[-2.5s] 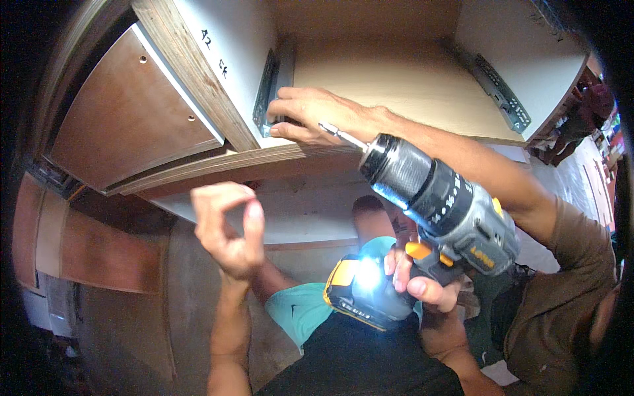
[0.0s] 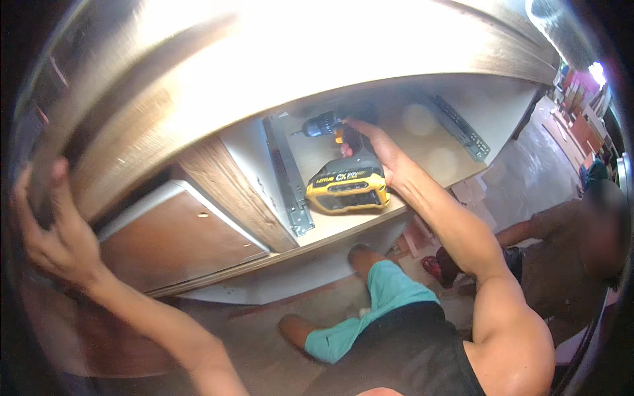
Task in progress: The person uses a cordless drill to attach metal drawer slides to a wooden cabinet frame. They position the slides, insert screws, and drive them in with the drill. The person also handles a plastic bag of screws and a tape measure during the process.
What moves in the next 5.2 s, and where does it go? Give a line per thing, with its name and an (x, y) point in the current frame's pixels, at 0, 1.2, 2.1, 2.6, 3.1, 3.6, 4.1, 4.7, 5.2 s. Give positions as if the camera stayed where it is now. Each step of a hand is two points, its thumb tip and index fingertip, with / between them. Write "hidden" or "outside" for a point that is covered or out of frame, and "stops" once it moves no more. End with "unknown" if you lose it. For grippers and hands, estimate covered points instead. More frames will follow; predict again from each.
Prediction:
yellow and gray cordless drill: (347, 163) (327, 178) (321, 181) (327, 176) (329, 177) (341, 174) (346, 166) (338, 171) (333, 172)
right hand: (347, 120)/(339, 133) (311, 132)/(307, 139) (306, 135)/(302, 141) (311, 126)/(306, 134) (312, 132)/(307, 132) (318, 123)/(315, 124) (324, 118)/(325, 117) (320, 121)/(315, 125) (312, 132)/(309, 134)

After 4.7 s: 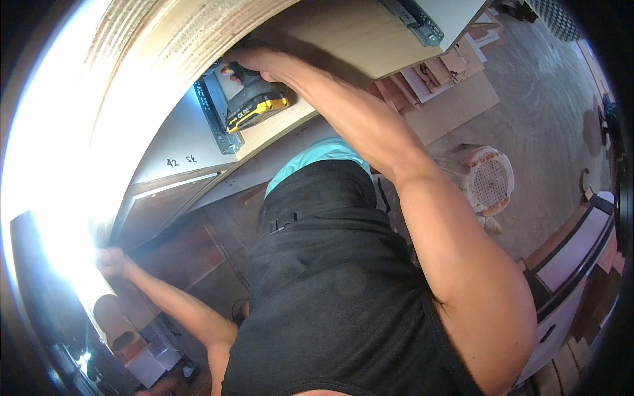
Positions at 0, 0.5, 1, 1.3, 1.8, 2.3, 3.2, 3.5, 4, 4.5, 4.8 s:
yellow and gray cordless drill: (251, 94) (256, 87) (256, 88) (257, 88) (257, 92) (254, 90) (340, 152) (325, 151) (371, 188) (325, 196) (327, 189)
left hand: (88, 243)/(84, 246) (97, 229)/(91, 234) (99, 224)/(91, 231) (100, 224)/(91, 232) (99, 217)/(89, 226) (94, 224)/(83, 236) (137, 183)/(113, 183) (113, 209)/(90, 220) (130, 99)/(110, 111) (109, 108)/(97, 119) (115, 127)/(102, 133)
right hand: (218, 64)/(219, 64) (223, 65)/(225, 64) (224, 63)/(228, 68) (225, 64)/(226, 65) (227, 64)/(227, 64) (233, 59)/(231, 62) (320, 124)/(321, 118) (313, 154)/(315, 116) (357, 185)/(382, 175) (311, 204)/(335, 190) (317, 204)/(339, 182)

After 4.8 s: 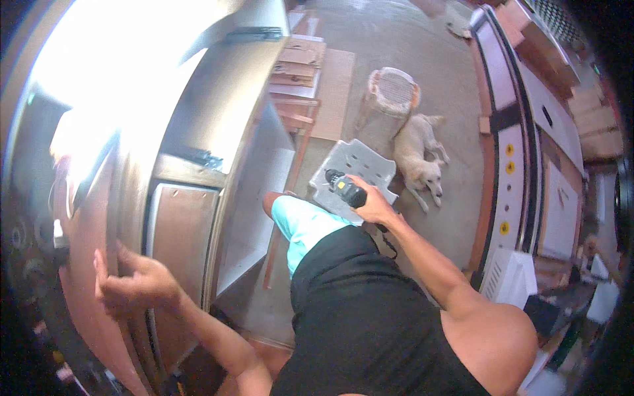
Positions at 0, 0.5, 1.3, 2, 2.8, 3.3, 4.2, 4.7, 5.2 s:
yellow and gray cordless drill: (347, 190) (262, 121) hidden hidden hidden hidden hidden hidden hidden
white plastic chair with broken back: (355, 173) hidden hidden (352, 196) (352, 207) stops
bright work lamp: (119, 69) (119, 69) (119, 69) (119, 69) (105, 109) (119, 88) (67, 110) (67, 110) hidden
left hand: (115, 238)/(100, 251) (133, 244)/(104, 250) outside outside outside outside outside (174, 365)/(172, 366) (156, 331)/(151, 332)
right hand: (352, 207)/(349, 176) (249, 130)/(249, 116) (240, 123)/(242, 93) (332, 243)/(344, 230) (68, 120)/(74, 103) (90, 99)/(94, 81) outside (111, 338)/(106, 319) (280, 353)/(286, 348)

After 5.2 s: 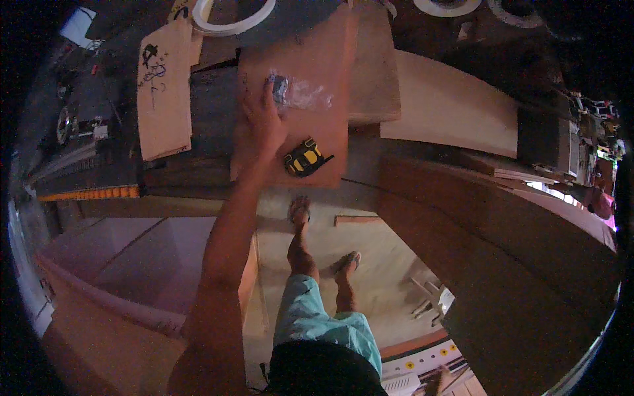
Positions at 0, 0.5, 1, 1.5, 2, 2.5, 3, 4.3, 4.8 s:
plastic bag of black screws: (279, 91) (285, 86) (292, 74) (295, 81) stops
small clear bag of silver screws: (267, 142) (267, 142) (267, 142) (267, 142) (283, 126) (299, 110) (303, 117) (301, 119) (293, 134)
left hand: (280, 102)/(269, 86) (280, 80)/(268, 79) (265, 60)/(262, 60) (261, 161)/(256, 151) (283, 134)/(276, 125) (287, 124)/(278, 115) (286, 127)/(279, 117) (307, 118)/(302, 110) (295, 129)/(296, 123)
right hand: (430, 360)/(432, 358) (354, 198)/(358, 191) (315, 95)/(328, 71) (281, 131)/(279, 118) (290, 121)/(291, 114) (320, 106)/(314, 97) (328, 113)/(318, 103) (318, 117)/(317, 108) (306, 124)/(310, 123)

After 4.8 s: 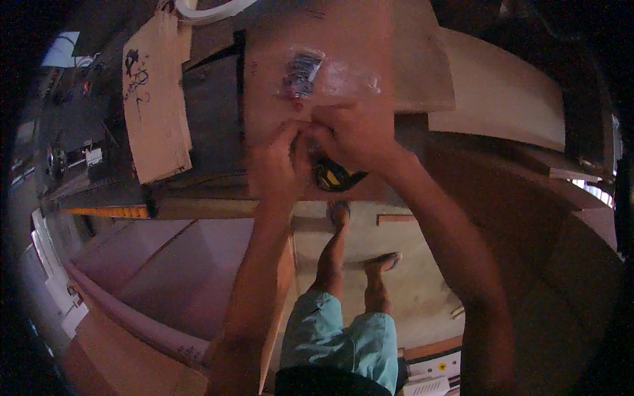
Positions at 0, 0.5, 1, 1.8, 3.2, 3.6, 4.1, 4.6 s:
small clear bag of silver screws: (302, 142) (304, 136) (304, 132) (293, 139) (295, 153) (288, 156) (289, 158) (298, 162)
small silver screw: hidden hidden hidden hidden (297, 115) (313, 119) hidden hidden
left hand: (303, 134)/(305, 126) (299, 126)/(301, 122) (300, 129)/(298, 125) (296, 136)/(293, 131) (303, 151)/(299, 144) (298, 155)/(291, 145) (298, 156)/(291, 142) (305, 164)/(301, 153)
right hand: (317, 127)/(323, 125) (307, 108)/(304, 118) (309, 120)/(305, 109) (288, 114)/(298, 111) (300, 119)/(296, 111) (312, 125)/(308, 112) (312, 144)/(301, 138) (316, 153)/(308, 147)

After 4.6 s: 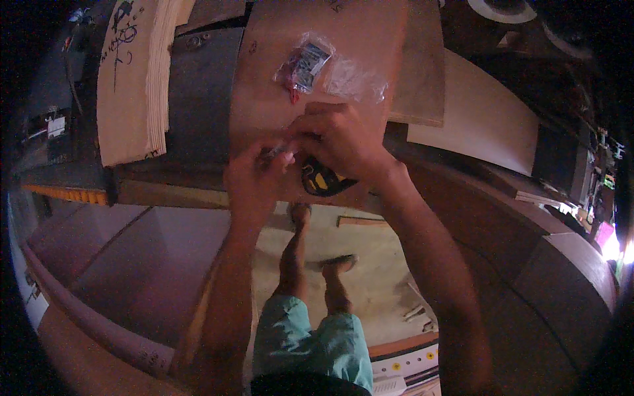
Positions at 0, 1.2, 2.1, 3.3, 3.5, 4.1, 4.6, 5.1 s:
small clear bag of silver screws: (277, 150) (277, 135) (288, 136) hidden hidden hidden hidden hidden
left hand: (285, 153)/(281, 141) (283, 141)/(272, 129) (261, 195)/(274, 179) outside outside outside (478, 388)/(476, 388) (452, 383)/(449, 379)
right hand: (301, 143)/(292, 135) (299, 131)/(301, 124) (287, 213)/(279, 195) outside outside outside outside (480, 393)/(483, 392)

